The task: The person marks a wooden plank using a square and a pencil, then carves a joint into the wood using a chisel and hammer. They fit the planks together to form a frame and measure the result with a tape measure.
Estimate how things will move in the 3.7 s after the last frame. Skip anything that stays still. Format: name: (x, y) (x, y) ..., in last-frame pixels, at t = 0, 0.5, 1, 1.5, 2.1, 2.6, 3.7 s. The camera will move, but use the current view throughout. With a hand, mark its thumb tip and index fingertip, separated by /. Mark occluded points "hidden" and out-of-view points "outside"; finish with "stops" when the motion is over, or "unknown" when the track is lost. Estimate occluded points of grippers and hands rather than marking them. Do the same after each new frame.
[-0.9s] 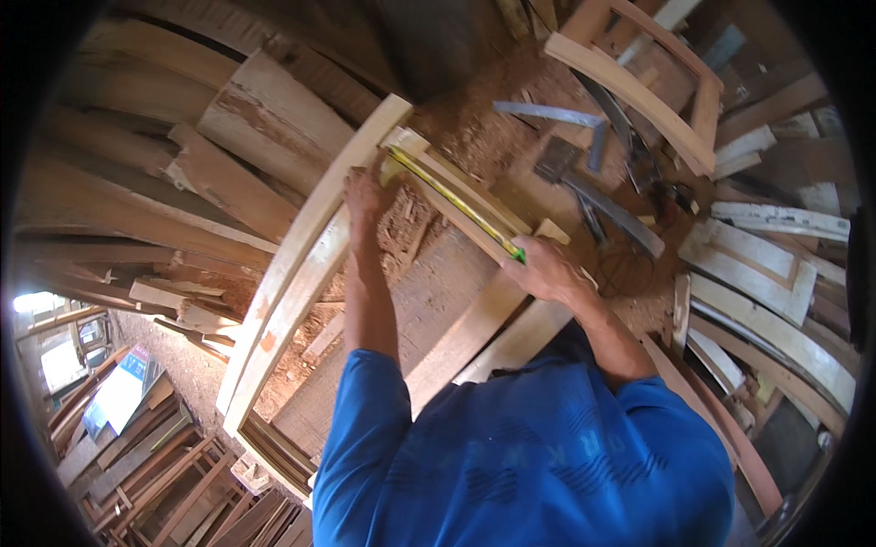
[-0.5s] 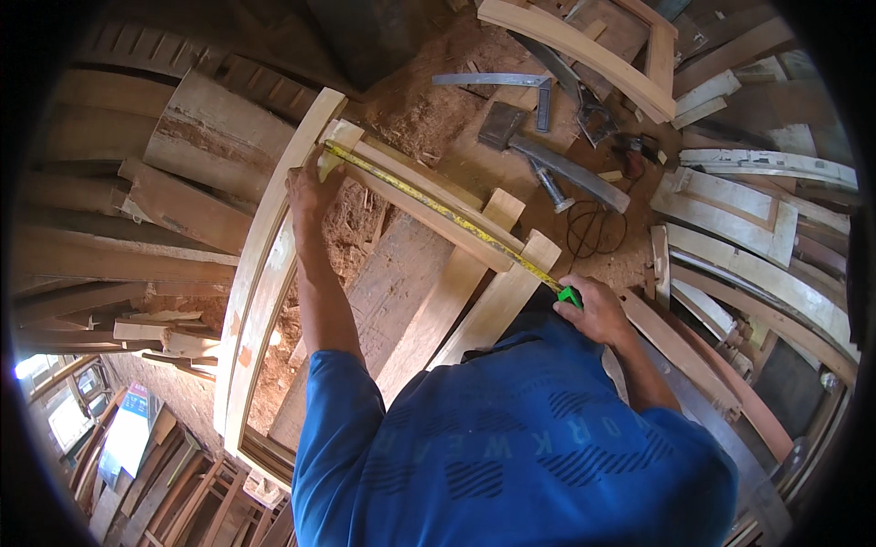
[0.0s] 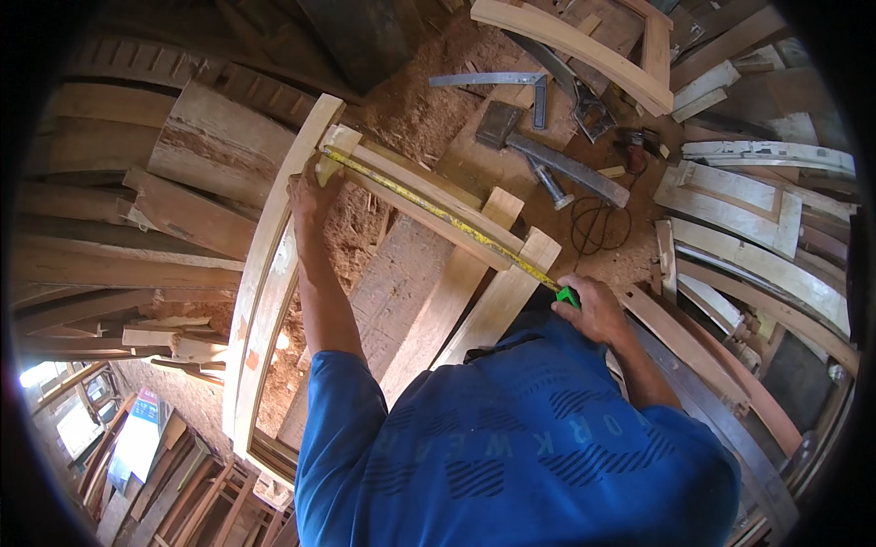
green tape measure with yellow blade: (567, 297) (564, 300) (563, 300) (566, 289) (559, 275) (564, 283) (564, 304)
left hand: (344, 172)/(317, 153) (344, 172)/(317, 154) (343, 172)/(317, 152) (307, 230)/(284, 224) (300, 284)/(261, 272) (256, 260)/(242, 255) (282, 242)/(264, 232)
right hand: (556, 309)/(563, 287) (553, 311)/(560, 290) (553, 311)/(560, 289) (559, 275)/(563, 266) (552, 247)/(550, 240) (554, 254)/(550, 242) (561, 287)/(559, 277)

